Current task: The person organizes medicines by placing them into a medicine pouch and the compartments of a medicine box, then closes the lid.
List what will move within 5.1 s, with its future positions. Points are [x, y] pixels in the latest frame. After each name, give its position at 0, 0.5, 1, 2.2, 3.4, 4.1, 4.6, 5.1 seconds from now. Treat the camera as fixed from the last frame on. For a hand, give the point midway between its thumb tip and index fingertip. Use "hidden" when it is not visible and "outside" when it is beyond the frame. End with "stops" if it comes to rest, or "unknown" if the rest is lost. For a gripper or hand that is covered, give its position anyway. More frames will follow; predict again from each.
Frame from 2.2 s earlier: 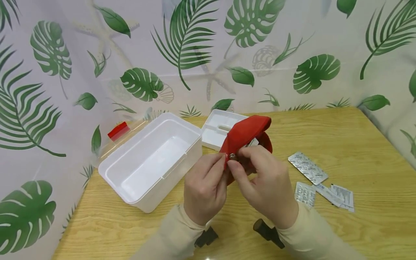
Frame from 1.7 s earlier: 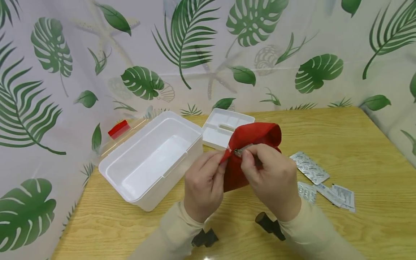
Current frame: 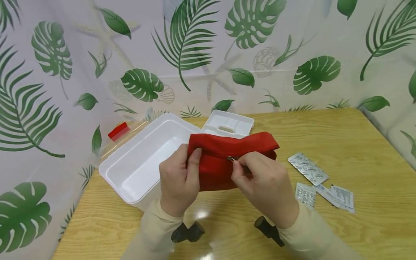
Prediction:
red zippered pouch: [229, 160] [208, 151] [205, 147] [229, 162] [189, 143] [134, 133] [140, 135] [146, 158]
left hand: [207, 153] [174, 139] [164, 134] [182, 139] [149, 135] [103, 135] [111, 136] [134, 144]
right hand: [243, 163] [268, 152] [284, 140] [285, 132] [274, 122] [205, 144] [208, 149] [210, 151]

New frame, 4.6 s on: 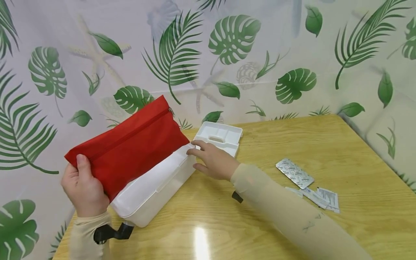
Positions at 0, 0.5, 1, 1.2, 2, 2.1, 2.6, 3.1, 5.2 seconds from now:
red zippered pouch: [131, 147] [140, 167] [151, 172] [152, 175] [213, 177] stops
white medicine box with clear lid: [155, 182] [155, 182] [155, 182] [155, 182] [155, 182] [155, 182] [150, 177] [147, 178] [224, 173]
white compartment tray: [219, 138] [219, 138] [219, 138] [219, 138] [219, 138] [219, 138] [217, 142] [230, 146] hidden
left hand: [104, 149] [126, 156] [142, 169] [144, 176] [142, 172] [135, 170] [115, 172] [117, 171] [192, 155]
right hand: [198, 157] [200, 159] [200, 159] [200, 159] [210, 148] [220, 143] [239, 143] [255, 144] unknown

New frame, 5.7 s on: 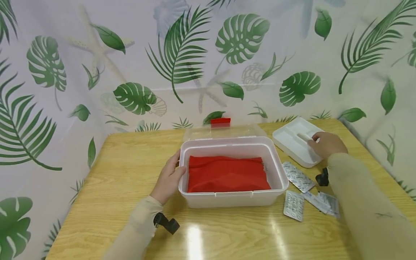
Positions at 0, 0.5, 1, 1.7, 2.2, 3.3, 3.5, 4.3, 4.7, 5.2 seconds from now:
white compartment tray: [301, 141] [299, 133] [269, 123] [212, 157] [209, 153] [210, 160] stops
right hand: [309, 140] [303, 138] [275, 131] [223, 162] [233, 144] [243, 151] [243, 152] [238, 158] [238, 163] [239, 165]

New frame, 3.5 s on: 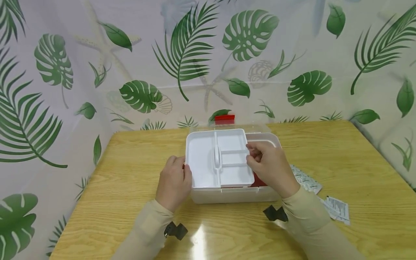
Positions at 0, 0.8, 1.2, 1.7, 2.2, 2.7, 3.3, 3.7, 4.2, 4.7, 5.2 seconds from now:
large blister pack of orange capsules: [306, 180] [306, 180] [306, 180] [306, 180] [306, 180] [306, 180] [306, 180] [306, 180] [302, 179] [306, 173] [301, 136]
left hand: [196, 159] [195, 157] [195, 157] [196, 156] [195, 157] [196, 158] [204, 167] stops
right hand: [250, 150] [245, 156] [246, 161] [247, 163] [247, 158] [246, 160] [258, 146] [300, 152] [299, 174] [304, 166] [302, 135]

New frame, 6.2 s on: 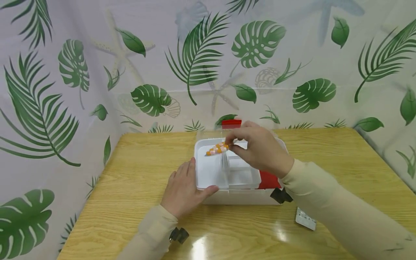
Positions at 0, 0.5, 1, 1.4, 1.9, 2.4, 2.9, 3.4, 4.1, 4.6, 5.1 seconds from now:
large blister pack of orange capsules: [218, 149] [212, 158] [208, 169] stops
small silver blister pack: [306, 219] [306, 219] [306, 219] [306, 219] [306, 219] [306, 219] [306, 219] [306, 219] [307, 215] [306, 213] [317, 178]
right hand: [234, 145] [223, 156] [221, 167] [228, 163] [228, 166] [228, 167] [237, 153] [278, 149] [302, 197] [302, 199] [316, 166]

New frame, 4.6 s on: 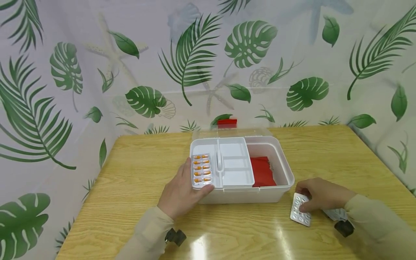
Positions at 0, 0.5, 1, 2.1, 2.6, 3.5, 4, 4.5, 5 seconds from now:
small silver blister pack: [301, 209] [310, 174] [295, 137] [237, 145] [235, 147] stops
narrow white sachet: [330, 214] [330, 214] [330, 214] [330, 214] [330, 214] [330, 214] [324, 208] [322, 207] [310, 195]
right hand: [297, 197] [310, 164] [303, 138] [249, 140] [249, 142] [279, 142] [314, 194] [314, 195] [301, 184]

